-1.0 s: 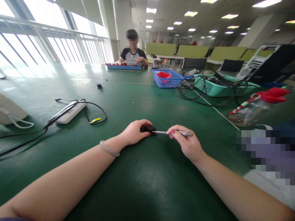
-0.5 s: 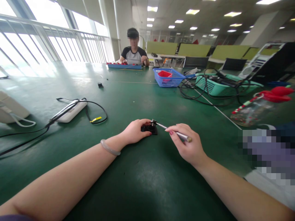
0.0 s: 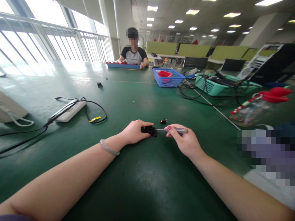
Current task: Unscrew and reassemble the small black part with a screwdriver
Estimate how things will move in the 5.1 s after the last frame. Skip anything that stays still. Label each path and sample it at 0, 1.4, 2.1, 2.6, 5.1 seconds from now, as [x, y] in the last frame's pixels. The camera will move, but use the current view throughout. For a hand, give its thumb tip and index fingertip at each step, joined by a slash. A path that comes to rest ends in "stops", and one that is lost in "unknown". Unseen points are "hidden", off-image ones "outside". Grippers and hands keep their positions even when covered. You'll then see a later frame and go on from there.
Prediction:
silver screwdriver: [172, 130] [170, 134] [177, 122] [176, 125] hidden
black plastic housing: [150, 131] [152, 130] [150, 130] [150, 131] [66, 139]
small black insert: [163, 122] [163, 122] [163, 122] [160, 127] [52, 127]
left hand: [150, 135]/[154, 124] [150, 134]/[157, 122] [142, 124]/[149, 121] [154, 135]/[156, 126] [62, 131]/[61, 122]
right hand: [169, 127]/[167, 133] [165, 134]/[162, 135] [175, 123]/[172, 121] [176, 122]/[171, 124] unknown

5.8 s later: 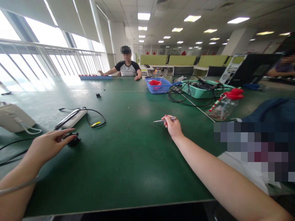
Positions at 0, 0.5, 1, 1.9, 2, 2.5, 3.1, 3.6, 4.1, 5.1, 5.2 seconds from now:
silver screwdriver: [165, 120] [165, 120] [164, 120] [164, 121] [164, 121] [164, 121] [164, 121] [164, 121] [154, 125] [154, 138] [154, 140]
black plastic housing: [73, 141] hidden hidden [80, 139] [79, 139] [77, 140] [78, 138] [81, 138] [143, 130] stops
right hand: [166, 115]/[162, 120] [165, 115]/[161, 121] [165, 116]/[161, 121] [165, 116]/[161, 121] [165, 116]/[161, 121] [164, 116]/[161, 121] [164, 116]/[161, 121] [164, 116]/[160, 121] [152, 127]/[149, 125] [149, 137]/[150, 141] [148, 139]/[149, 142]

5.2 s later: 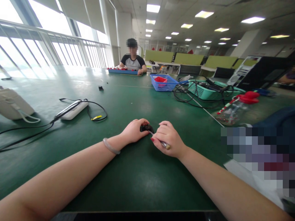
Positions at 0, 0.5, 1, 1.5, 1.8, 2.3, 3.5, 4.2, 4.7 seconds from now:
silver screwdriver: [159, 140] [159, 140] [160, 139] [167, 125] [168, 125] [167, 126] [166, 129] [168, 127] [168, 126]
right hand: [153, 138]/[154, 142] [152, 138]/[154, 141] [153, 137]/[155, 140] [166, 118]/[161, 127] [169, 116]/[164, 125] [169, 115]/[165, 125] [163, 122]/[162, 133] [165, 121]/[163, 130] [163, 122]/[165, 124]

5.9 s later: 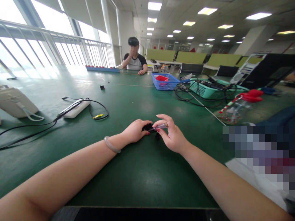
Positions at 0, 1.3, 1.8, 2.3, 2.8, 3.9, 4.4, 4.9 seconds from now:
silver screwdriver: [159, 126] [174, 127] [169, 126] stops
black plastic housing: [149, 128] [150, 127] [149, 134] [131, 142] [66, 132] stops
small black insert: [158, 136] [158, 136] [154, 135] [110, 128] [61, 120] [59, 125] hidden hidden
left hand: [149, 133]/[153, 124] [141, 124]/[145, 121] [156, 141]/[160, 129] [134, 145]/[136, 142] [66, 127]/[66, 121] [63, 128]/[62, 120] [68, 131]/[70, 127] [59, 137]/[57, 130]
right hand: [158, 129]/[157, 116] [178, 114]/[178, 109] [173, 114]/[174, 111] stops

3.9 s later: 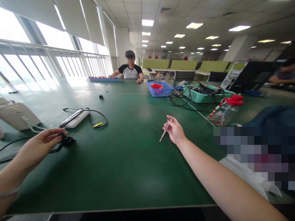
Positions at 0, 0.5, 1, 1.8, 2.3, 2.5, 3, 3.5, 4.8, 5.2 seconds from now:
silver screwdriver: [166, 130] [165, 131] [165, 131] [165, 131] [163, 130] [164, 129] [157, 137] [153, 147] stops
black plastic housing: [68, 141] [68, 142] [67, 142] [68, 141] [128, 134] [146, 134] stops
left hand: [65, 138]/[64, 131] [70, 140]/[71, 137] [61, 147]/[59, 140] [66, 144]/[68, 132] [129, 136]/[132, 131] [146, 136]/[149, 132] stops
right hand: [167, 120]/[168, 117] [167, 120]/[167, 117] [166, 121]/[167, 117] [166, 121]/[167, 117] [166, 120]/[166, 117] [166, 120]/[168, 120] [155, 138]/[157, 141] [145, 158]/[153, 155] [145, 151]/[151, 153] [146, 151]/[151, 153]

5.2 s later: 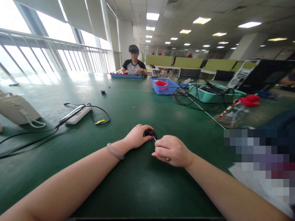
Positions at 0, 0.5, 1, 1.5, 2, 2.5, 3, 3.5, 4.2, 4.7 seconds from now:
silver screwdriver: [160, 148] [159, 148] [159, 147] [168, 138] [171, 129] [169, 128] [168, 130] [176, 130] [170, 132] [168, 137]
small black insert: hidden hidden hidden hidden hidden hidden [156, 138] [160, 148] stops
right hand: [153, 154]/[159, 155] [152, 156]/[157, 156] [152, 155]/[158, 155] [165, 136]/[165, 143] [177, 118]/[174, 128] [176, 117]/[173, 126] [176, 116]/[175, 126] [183, 116]/[179, 126] [166, 127]/[167, 130] [166, 132]/[167, 133]

